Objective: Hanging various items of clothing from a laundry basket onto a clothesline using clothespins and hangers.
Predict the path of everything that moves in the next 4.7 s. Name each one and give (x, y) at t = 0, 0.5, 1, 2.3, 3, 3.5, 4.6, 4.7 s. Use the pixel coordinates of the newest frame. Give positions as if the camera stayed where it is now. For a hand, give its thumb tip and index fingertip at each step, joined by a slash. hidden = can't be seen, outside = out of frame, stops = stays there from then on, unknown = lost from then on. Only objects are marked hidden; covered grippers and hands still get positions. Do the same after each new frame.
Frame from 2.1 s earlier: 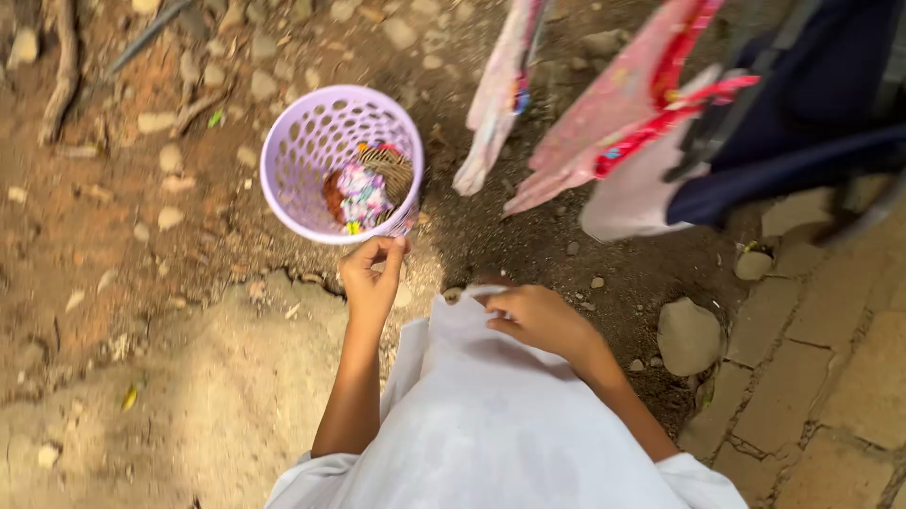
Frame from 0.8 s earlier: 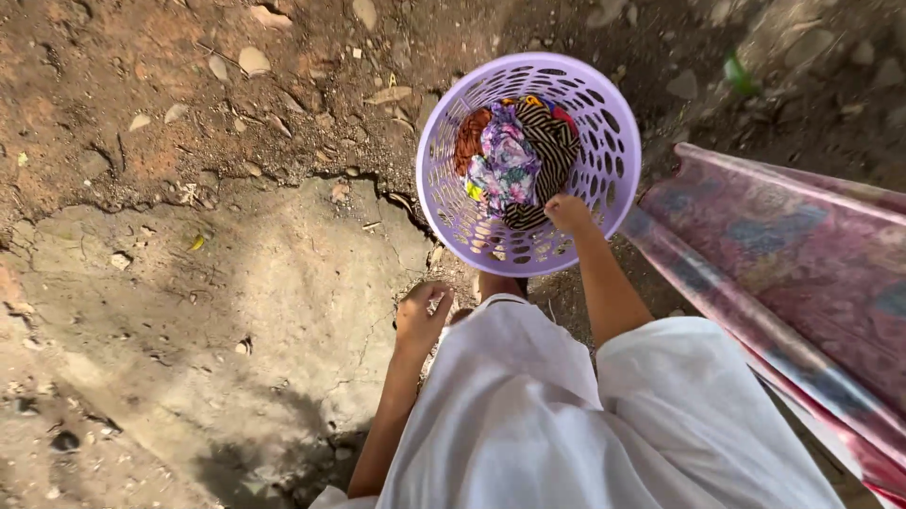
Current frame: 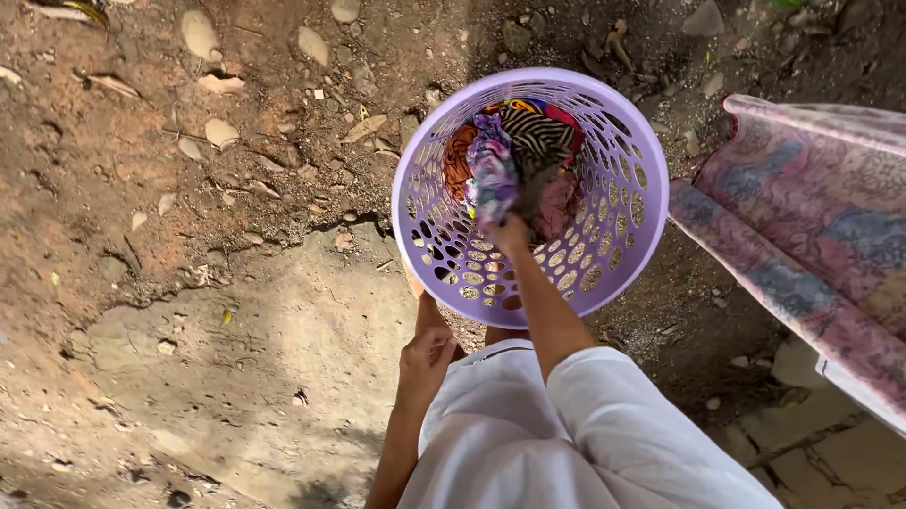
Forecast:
black and tan striped garment: (535, 153) (491, 242) (521, 406) outside outside outside (460, 500) outside
purple and white floral garment: (490, 170) (452, 204) (452, 204) hidden hidden hidden hidden hidden
left hand: (453, 340)/(449, 336) (458, 342)/(455, 335) (481, 349)/(503, 322) (409, 501)/(423, 474) outside (428, 398)/(433, 371) (449, 483)/(448, 420) (421, 452)/(409, 400)
right hand: (485, 225)/(497, 221) (490, 271)/(492, 273) (538, 451)/(544, 443) outside outside outside (433, 493)/(422, 470) outside

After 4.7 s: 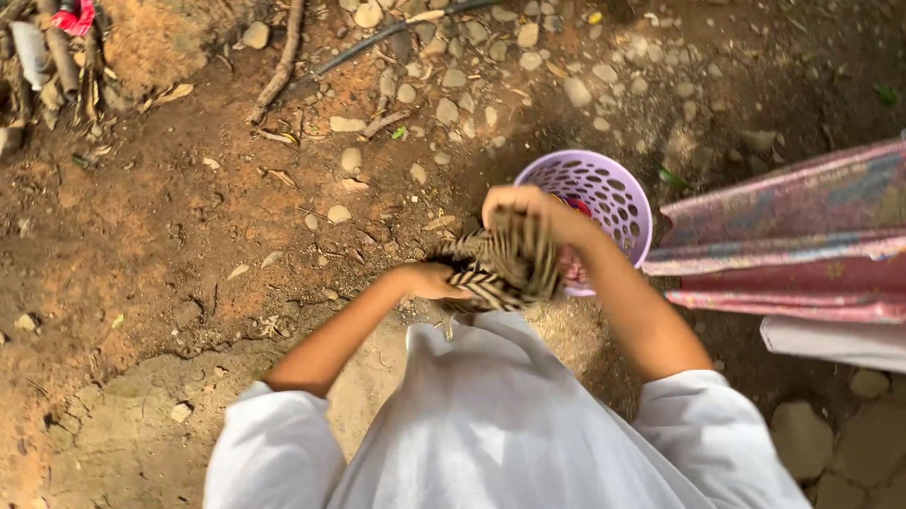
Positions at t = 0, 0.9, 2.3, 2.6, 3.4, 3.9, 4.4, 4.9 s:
black and tan striped garment: (507, 263) (444, 84) outside outside outside outside outside outside
left hand: (472, 299)/(457, 285) (285, 83)/(290, 73) outside outside unknown
right hand: (500, 237)/(491, 229) (606, 77)/(595, 72) outside outside outside outside outside outside

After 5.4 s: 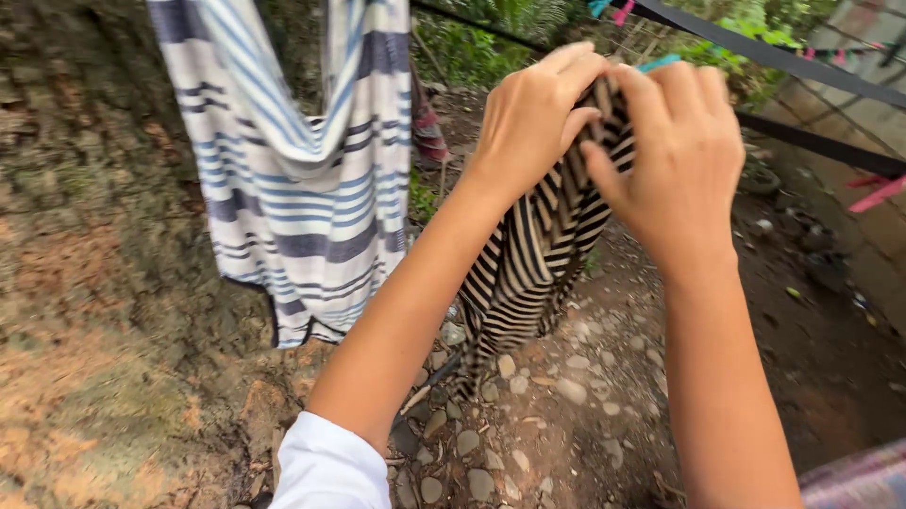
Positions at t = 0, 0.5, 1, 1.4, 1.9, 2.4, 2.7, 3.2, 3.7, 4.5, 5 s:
black and tan striped garment: (535, 254) (443, 253) (471, 233) (507, 244) (518, 221) (418, 242) (363, 220) (402, 213) (431, 211) (403, 137) (403, 137)
turquoise clothespin: (655, 65) (655, 65) (655, 65) (641, 82) (593, 80) (530, 70) (530, 70) (530, 70) (530, 70) hidden hidden
mustard yellow clothespin: outside outside outside outside outside outside outside outside (505, 3) hidden hidden
left hand: (591, 109)/(597, 65) (422, 101)/(393, 75) (415, 107)/(411, 89) (607, 107)/(621, 52) (569, 79)/(572, 64) (369, 109)/(367, 85) (298, 8)/outside (361, 9)/outside (383, 57)/(371, 41) (336, 118)/(285, 30) (506, 492)/(509, 488)
right hand: (598, 145)/(623, 85) (395, 156)/(401, 102) (603, 114)/(675, 32) (636, 101)/(657, 65) (591, 94)/(609, 63) (393, 48)/outside outside (419, 9)/(427, 18) outside (424, 146)/(458, 75) outside

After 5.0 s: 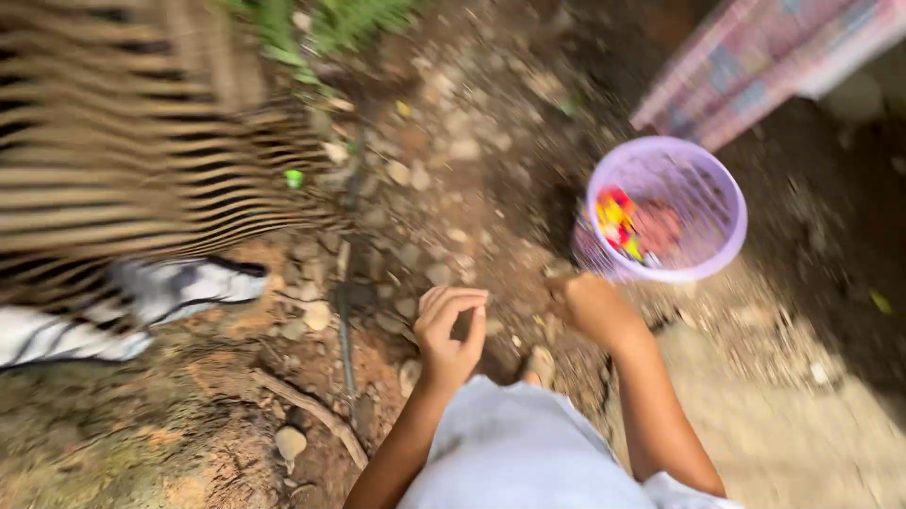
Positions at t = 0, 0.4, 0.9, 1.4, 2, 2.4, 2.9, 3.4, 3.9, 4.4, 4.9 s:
dusty pink garment: (654, 226) (654, 226) (654, 226) (654, 226) (695, 128) (736, 74) outside outside (859, 127) (895, 140) (871, 136)
left hand: (479, 305)/(479, 302) (548, 282)/(551, 278) (604, 227)/(606, 223) (632, 196)/(629, 195) (625, 224)/(620, 226) (670, 212)/(648, 189) (685, 134)/(671, 129) (701, 140)/(666, 116) (877, 165)/(858, 160) (767, 189)/(752, 157) (850, 104)/(845, 101)
right hand: (541, 309)/(545, 291) (678, 346)/(687, 337) (698, 293)/(701, 288) (685, 249)/(686, 245) (658, 224)/(661, 227) (706, 204)/(694, 203) (878, 42)/(884, 17) outside (817, 161)/(799, 109) (829, 97)/(791, 110) (834, 107)/(772, 111)

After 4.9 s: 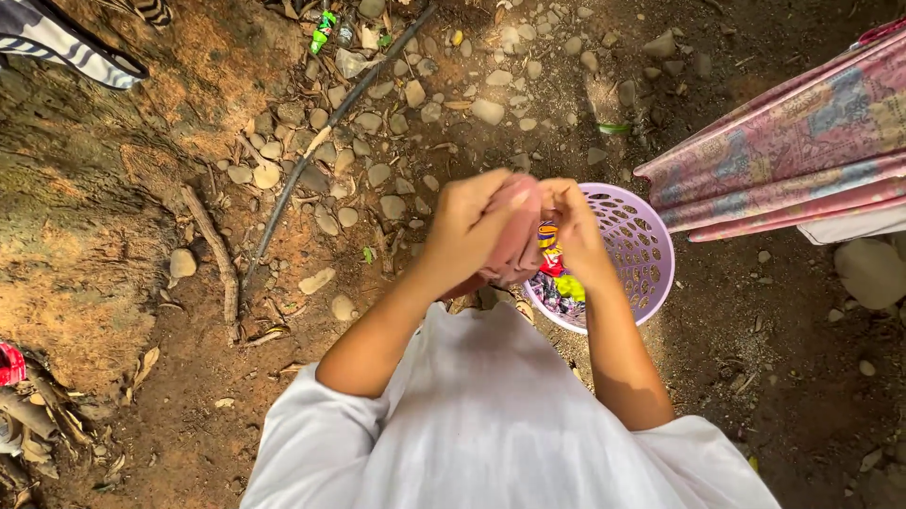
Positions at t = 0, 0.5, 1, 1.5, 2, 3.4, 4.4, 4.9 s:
dusty pink garment: (507, 238) (477, 181) (506, 230) (526, 220) (497, 214) (524, 190) (520, 207) (535, 167)
left hand: (517, 195)/(528, 194) (498, 156)/(501, 69) (449, 259)/(433, 207) (457, 196)/(466, 199) (486, 247)/(478, 170) (408, 263)/(408, 248) (354, 174)/(354, 194) (401, 127)/(395, 154)
right hand: (561, 215)/(537, 190) (529, 239)/(527, 238) (551, 166)/(523, 169) (640, 160)/(640, 163) (508, 236)/(505, 209) (623, 223)/(610, 209) (675, 228)/(704, 239) (698, 151)/(689, 170)

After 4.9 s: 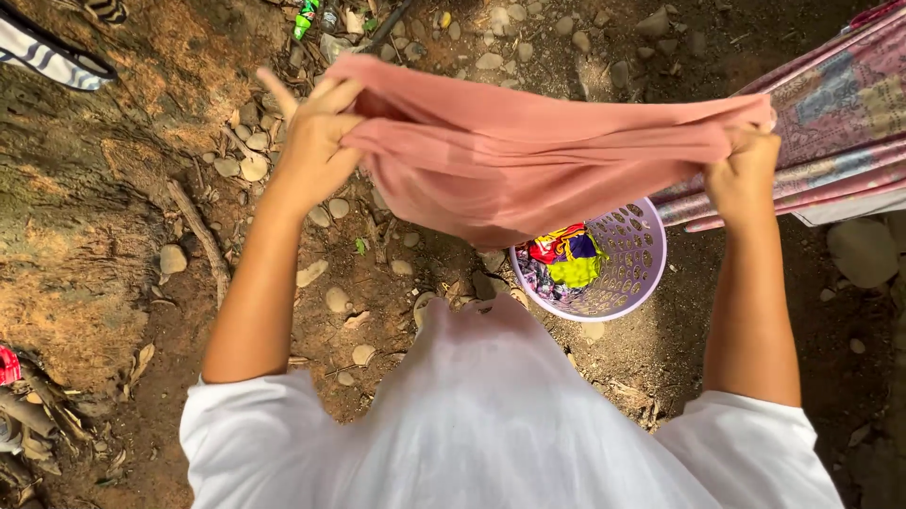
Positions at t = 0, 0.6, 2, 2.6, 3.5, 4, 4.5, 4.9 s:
dusty pink garment: (531, 156) (504, 153) (660, 194) (496, 248) (505, 236) (511, 228) (556, 216) (506, 160)
left hand: (387, 118)/(382, 146) (455, 68)/(483, 62) (448, 250)/(455, 247) (467, 242)/(492, 229) (485, 241)/(467, 178) (432, 211)/(401, 163) (547, 264)/(535, 163) (520, 179)/(518, 150)
right hand: (700, 134)/(691, 154) (553, 134)/(541, 137) (721, 189)/(684, 176) (518, 249)/(505, 237) (544, 223)/(534, 218) (558, 220)/(540, 213) (577, 194)/(558, 193) (548, 203)/(617, 105)

